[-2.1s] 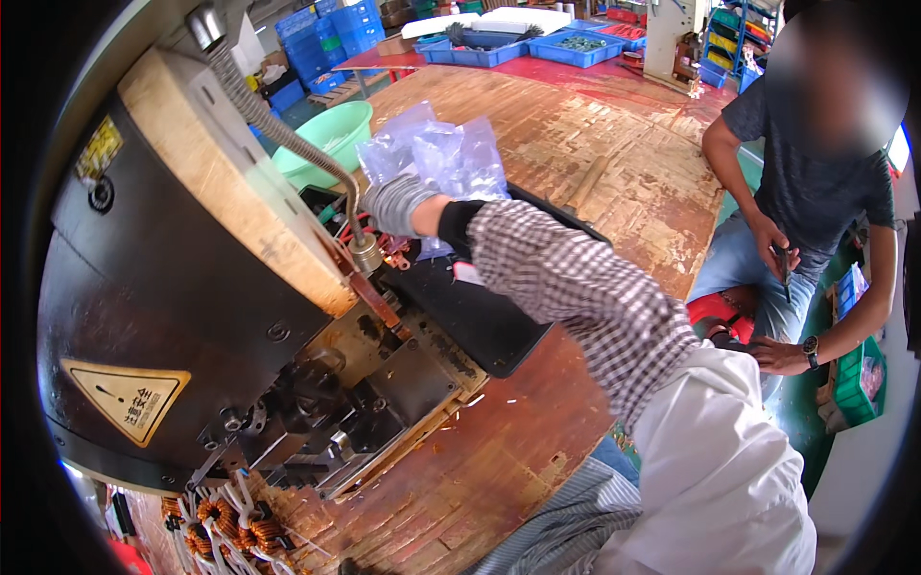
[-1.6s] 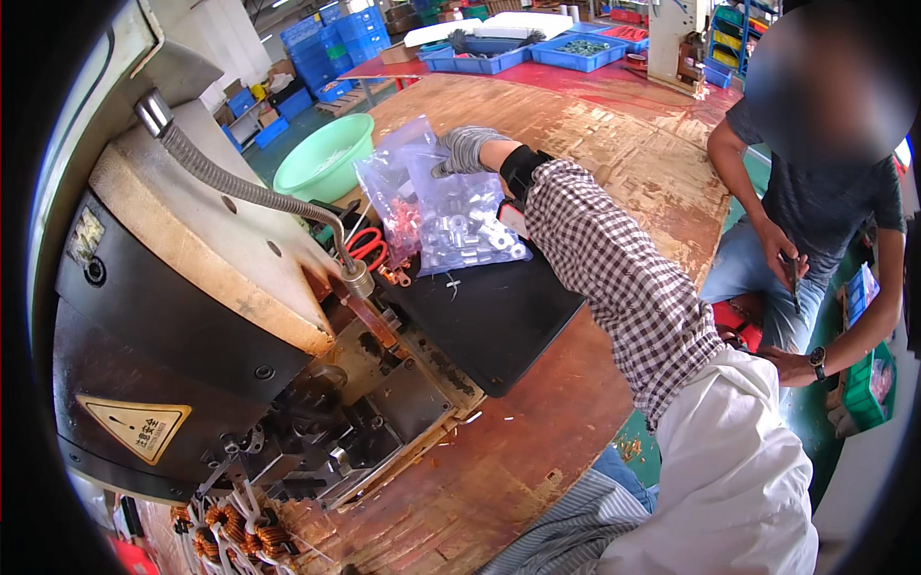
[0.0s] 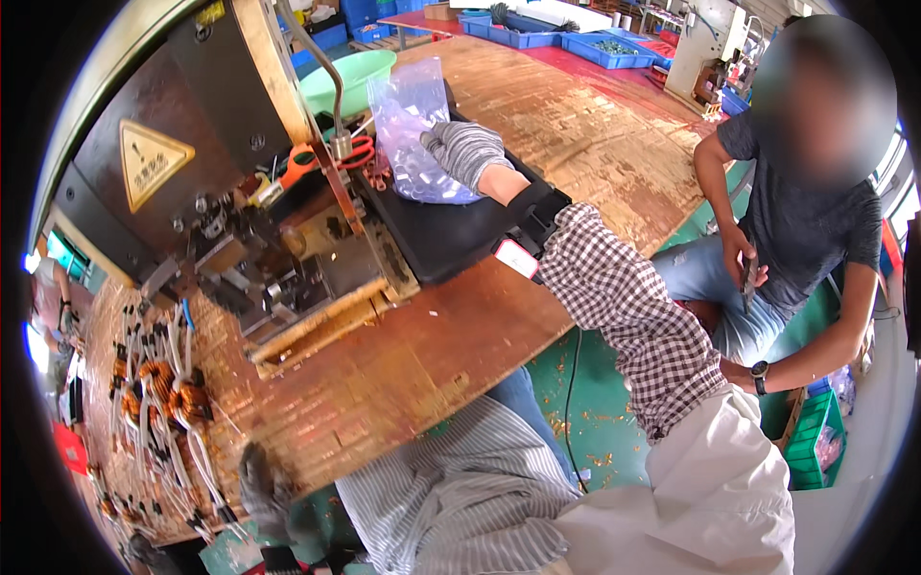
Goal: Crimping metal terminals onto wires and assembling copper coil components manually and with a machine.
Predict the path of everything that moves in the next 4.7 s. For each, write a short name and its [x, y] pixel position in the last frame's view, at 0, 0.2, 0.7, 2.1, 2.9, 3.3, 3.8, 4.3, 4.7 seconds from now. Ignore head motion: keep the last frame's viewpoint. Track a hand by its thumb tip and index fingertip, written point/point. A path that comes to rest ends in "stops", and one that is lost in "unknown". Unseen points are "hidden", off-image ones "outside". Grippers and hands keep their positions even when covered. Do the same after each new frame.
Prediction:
plastic bag of silver terminals: [432, 162] [444, 152] [429, 121] [478, 245] [489, 228] [503, 237] [499, 290] [495, 262] [492, 262]
left hand: [279, 475]/[257, 453] [259, 477]/[252, 465] [354, 340]/[336, 289] [430, 227]/[465, 235] [436, 220]/[472, 220] [473, 260]/[494, 244] [492, 321]/[497, 320] [474, 261]/[478, 244] [458, 282]/[463, 258]
right hand: [425, 142]/[439, 145] [430, 92]/[441, 104] [405, 19]/[424, 65] [533, 209]/[512, 229] [557, 179]/[535, 195] [564, 192]/[544, 209] [540, 267]/[527, 284] [530, 216]/[531, 240] [541, 212]/[531, 223]

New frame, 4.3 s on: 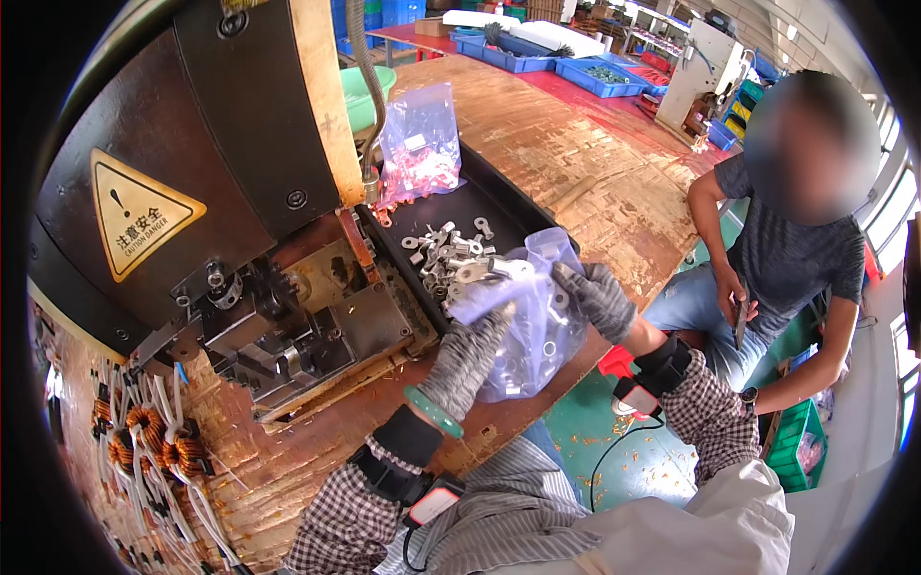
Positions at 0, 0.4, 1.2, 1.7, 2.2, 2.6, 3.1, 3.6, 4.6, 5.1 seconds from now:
plastic bag of silver terminals: [524, 319] [520, 318] [549, 327] [497, 147] [441, 160] stops
copper coil with white leads: [183, 454] [183, 454] [183, 454] [183, 454] [183, 454] [183, 454] [183, 454] [183, 454] [185, 452] [212, 482]
left hand: [503, 318]/[501, 297] [481, 336]/[484, 310] [483, 381]/[474, 334] [276, 507]/[282, 486] [262, 529]/[257, 517] [280, 547]/[274, 535] [263, 542]/[265, 528] [274, 527]/[270, 513] [213, 504]/[190, 496] [236, 539]/[236, 537]
right hand: [553, 269]/[550, 291] [566, 268]/[551, 275] [602, 284]/[595, 278] [515, 79]/[516, 91] [451, 224]/[454, 219] [422, 237]/[438, 220] [441, 205]/[448, 203] [632, 415]/[616, 397] [490, 424]/[481, 418] [486, 429]/[475, 419]

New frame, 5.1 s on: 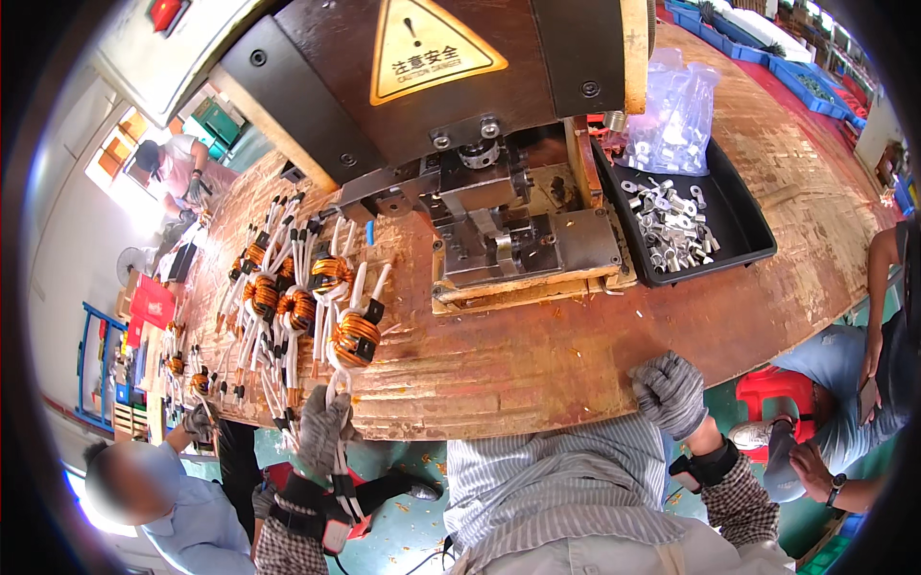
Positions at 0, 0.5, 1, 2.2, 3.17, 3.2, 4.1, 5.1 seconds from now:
copper coil with white leads: [354, 338] [370, 498] [442, 392] [439, 371] stops
silver ring terminal: hidden hidden hidden hidden hidden hidden [702, 208] [634, 335]
left hand: [346, 396]/[345, 395] [369, 540]/[340, 524] [367, 387]/[354, 369] [516, 382]/[504, 354] [545, 425]/[547, 390] [570, 421]/[588, 380] [549, 392]/[542, 370] [550, 382]/[550, 370]
right hand: [641, 386]/[637, 372] [426, 468]/[372, 461] [543, 391]/[533, 365] [535, 391]/[547, 364] [541, 387]/[553, 378] [543, 386]/[556, 376] [708, 209]/[708, 213] [571, 386]/[573, 378]

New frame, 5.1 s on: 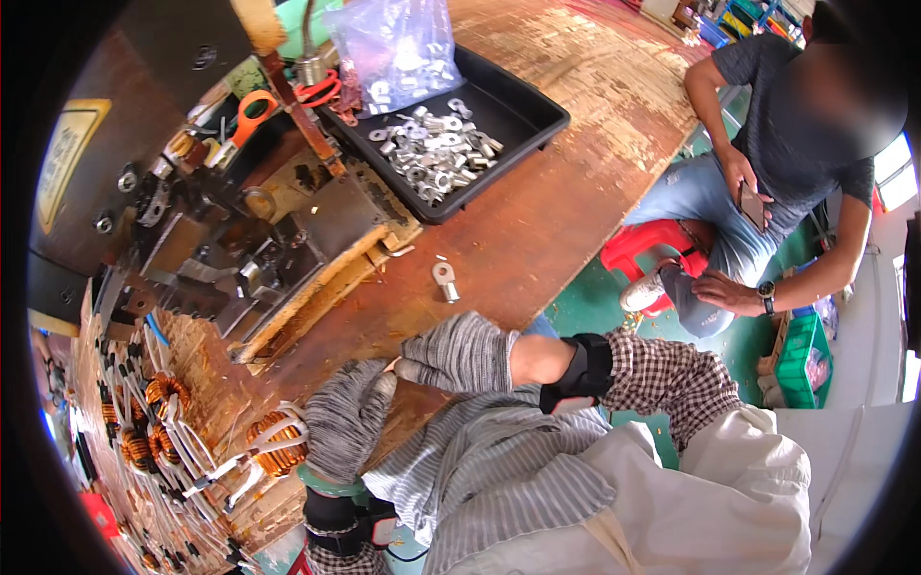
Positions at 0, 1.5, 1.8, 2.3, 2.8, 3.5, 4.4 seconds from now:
copper coil with white leads: [278, 441] [288, 441] [282, 440] [281, 436] [280, 440] [280, 445] [190, 466]
silver ring terminal: [445, 280] [445, 311] [424, 360] [412, 354] [410, 351] [414, 351] [322, 322]
left hand: [386, 381]/[380, 368] [386, 362]/[387, 355] [385, 365]/[385, 355] [385, 369]/[379, 357] [396, 370]/[390, 347] [310, 487]/[234, 467] [169, 472]/[155, 438]
right hand: [411, 370]/[410, 359] [451, 319]/[446, 299] [433, 366]/[431, 350] [422, 364]/[419, 347] [416, 357]/[410, 355] [403, 374]/[397, 361] [333, 310]/[318, 299]

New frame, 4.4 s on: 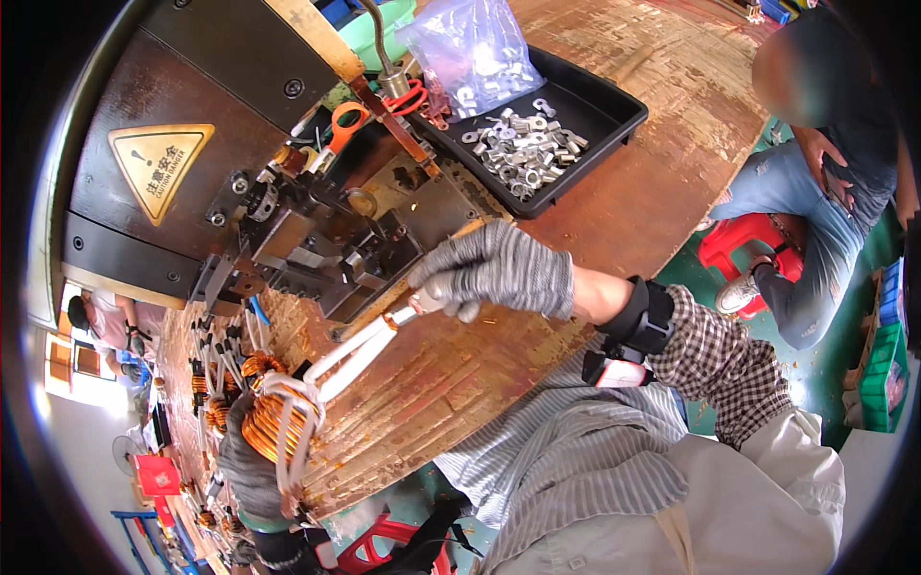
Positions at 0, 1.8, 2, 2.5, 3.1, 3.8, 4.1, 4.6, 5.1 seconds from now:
copper coil with white leads: [281, 421] [267, 364] [268, 363] [268, 360] [268, 363] [304, 397] [383, 447] [731, 321] [635, 16]
silver ring terminal: [422, 303] [368, 271] [369, 270] [368, 266] [367, 269] [438, 258] [562, 331] hidden hidden
left hand: [257, 428]/[249, 400] [282, 381]/[257, 347] [279, 380]/[258, 349] [285, 381]/[261, 345] [285, 379]/[267, 353] [329, 418]/[281, 377] [414, 414]/[371, 364] [352, 483]/[309, 470] [397, 449]/[374, 433]
right hand: [432, 294]/[420, 285] [497, 212]/[492, 212] [529, 223]/[523, 225] [545, 256]/[542, 257] [553, 266]/[548, 270] [454, 505]/[433, 489] [462, 410]/[418, 390] [732, 360]/[733, 329] [651, 44]/[655, 55]

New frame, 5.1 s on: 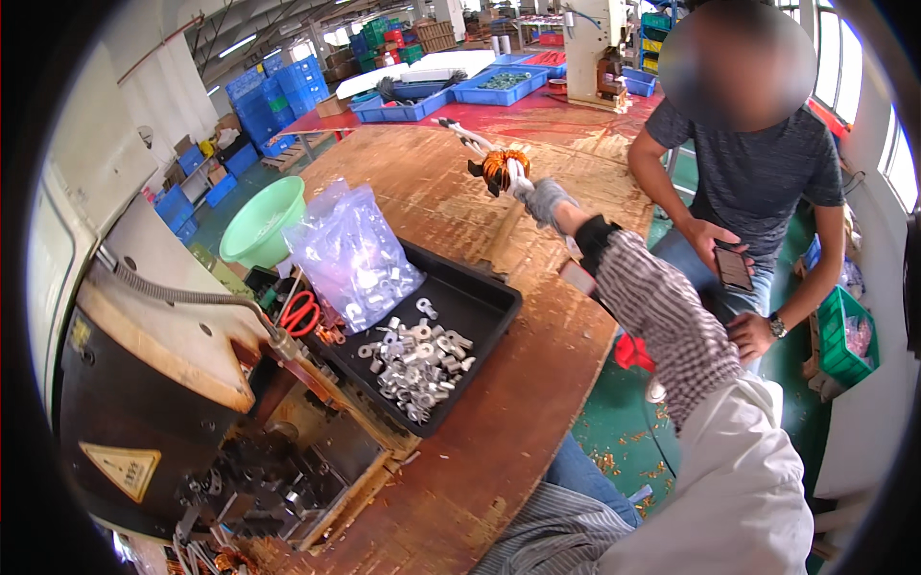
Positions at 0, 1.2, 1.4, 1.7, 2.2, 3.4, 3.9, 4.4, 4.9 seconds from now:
copper coil with white leads: hidden hidden hidden hidden hidden [239, 557] outside outside outside
wooden-handled hammer: hidden [426, 212] [417, 216] [407, 220] [410, 212] hidden hidden hidden hidden
left hand: outside outside outside outside outside outside outside outside outside/[350, 565]
right hand: [523, 197]/[528, 207] [449, 232]/[463, 233] [444, 223]/[461, 221] [424, 242]/[425, 237] [435, 251]/[437, 253] [516, 523]/[508, 513] outside outside [407, 565]/[399, 550]

